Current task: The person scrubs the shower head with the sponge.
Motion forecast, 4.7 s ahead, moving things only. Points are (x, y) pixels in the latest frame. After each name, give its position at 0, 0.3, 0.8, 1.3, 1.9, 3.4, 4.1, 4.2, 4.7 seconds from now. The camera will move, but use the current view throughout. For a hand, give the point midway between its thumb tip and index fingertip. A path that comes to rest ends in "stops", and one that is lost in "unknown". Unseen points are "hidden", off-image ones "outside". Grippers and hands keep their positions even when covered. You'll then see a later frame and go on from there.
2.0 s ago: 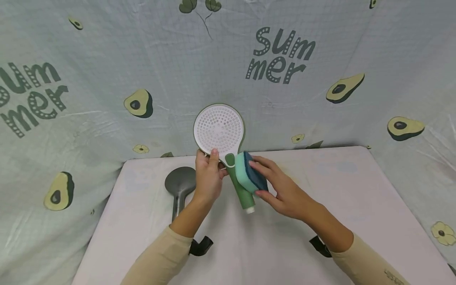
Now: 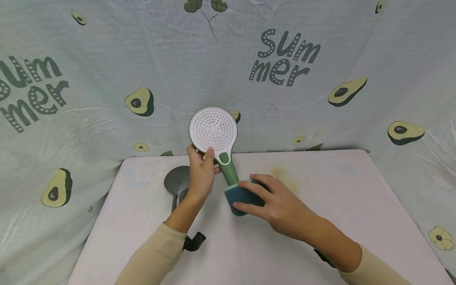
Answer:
green shower head: (219, 146) (220, 147) (216, 144) (216, 147) (215, 150) (233, 157) (234, 155) (235, 155) (230, 150)
blue and mint sponge: (244, 198) (232, 206) (257, 192) (264, 182) (259, 185) (245, 194) (258, 150) (259, 148) (253, 187)
left hand: (204, 143) (204, 144) (201, 141) (202, 136) (213, 142) (223, 149) (222, 147) (222, 146) (215, 142)
right hand: (242, 208) (233, 215) (255, 199) (261, 189) (256, 193) (242, 198) (255, 157) (256, 155) (252, 192)

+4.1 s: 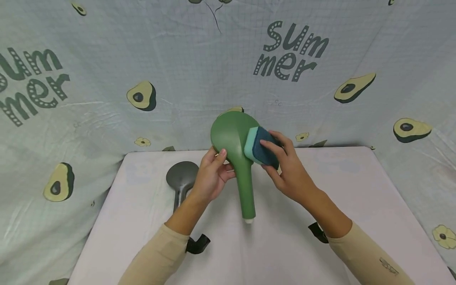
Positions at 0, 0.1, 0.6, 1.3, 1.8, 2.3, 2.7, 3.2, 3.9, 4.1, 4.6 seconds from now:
green shower head: (238, 153) (239, 153) (233, 147) (234, 145) (236, 149) (230, 149) (233, 149) (237, 145) (236, 148) (237, 146) (222, 143)
blue and mint sponge: (262, 147) (264, 146) (257, 185) (246, 164) (246, 185) (242, 202) (248, 183) (255, 167) (256, 163) (258, 155) (260, 194)
left hand: (226, 144) (226, 144) (219, 139) (228, 145) (231, 146) (225, 146) (225, 146) (229, 146) (224, 144) (222, 143) (207, 138)
right hand: (259, 155) (261, 153) (256, 190) (244, 173) (246, 194) (243, 210) (246, 191) (250, 176) (254, 169) (256, 157) (259, 193)

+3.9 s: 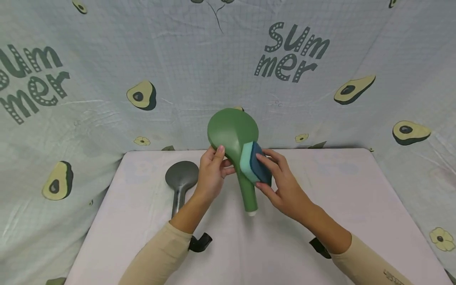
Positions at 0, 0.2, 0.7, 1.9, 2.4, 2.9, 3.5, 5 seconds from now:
green shower head: (236, 149) (236, 145) (221, 144) (221, 154) (221, 156) (221, 151) (232, 155) (252, 176)
blue and mint sponge: (256, 164) (258, 156) (259, 195) (266, 193) (243, 207) (260, 193) (254, 210) (301, 171)
left hand: (224, 145) (222, 143) (207, 138) (209, 142) (210, 143) (206, 140) (211, 143) (232, 166)
right hand: (254, 170) (256, 158) (259, 194) (266, 200) (245, 215) (260, 200) (258, 212) (299, 176)

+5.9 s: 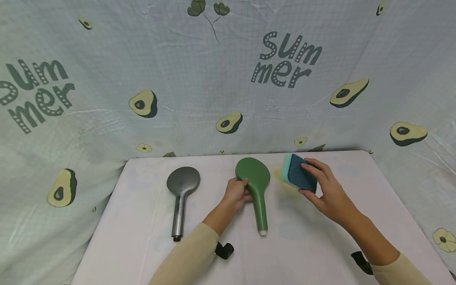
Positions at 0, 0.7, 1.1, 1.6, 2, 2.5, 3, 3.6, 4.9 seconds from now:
grey shower head: (182, 193) (182, 193) (182, 193) (182, 193) (182, 193) (182, 193) (187, 191) (181, 193) (185, 170)
blue and mint sponge: (299, 173) (300, 175) (296, 175) (282, 180) (271, 183) (270, 190) (262, 204) (255, 205) (269, 187)
left hand: (244, 177) (240, 175) (235, 173) (216, 178) (193, 181) (175, 193) (180, 202) (178, 200) (184, 179)
right hand: (299, 178) (299, 178) (294, 179) (279, 185) (269, 188) (267, 196) (258, 208) (251, 210) (265, 193)

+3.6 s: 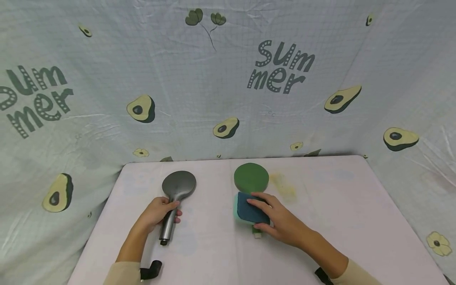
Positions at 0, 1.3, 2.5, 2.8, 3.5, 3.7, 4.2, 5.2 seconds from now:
grey shower head: (176, 196) (179, 173) (233, 159) (249, 153) (249, 172) (245, 173) (243, 156) (239, 147)
blue and mint sponge: (252, 209) (265, 191) (260, 173) (253, 174) (262, 133) (250, 148) (241, 175) (241, 172)
left hand: (175, 205) (181, 184) (232, 180) (243, 182) (244, 187) (242, 186) (237, 182) (234, 180)
right hand: (247, 214) (261, 197) (258, 182) (252, 182) (255, 142) (245, 156) (237, 182) (237, 180)

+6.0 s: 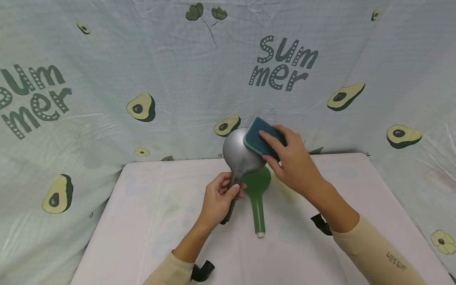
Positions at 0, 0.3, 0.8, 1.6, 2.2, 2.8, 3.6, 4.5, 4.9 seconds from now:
grey shower head: (240, 162) (244, 146) (241, 163) (232, 162) (241, 148) (240, 170) (246, 152) (242, 154) (243, 174)
blue and mint sponge: (264, 139) (242, 168) (265, 133) (261, 146) (243, 169) (260, 138) (243, 172) (242, 175) (245, 154)
right hand: (257, 146) (239, 173) (259, 140) (256, 154) (239, 176) (255, 147) (240, 179) (240, 181) (242, 161)

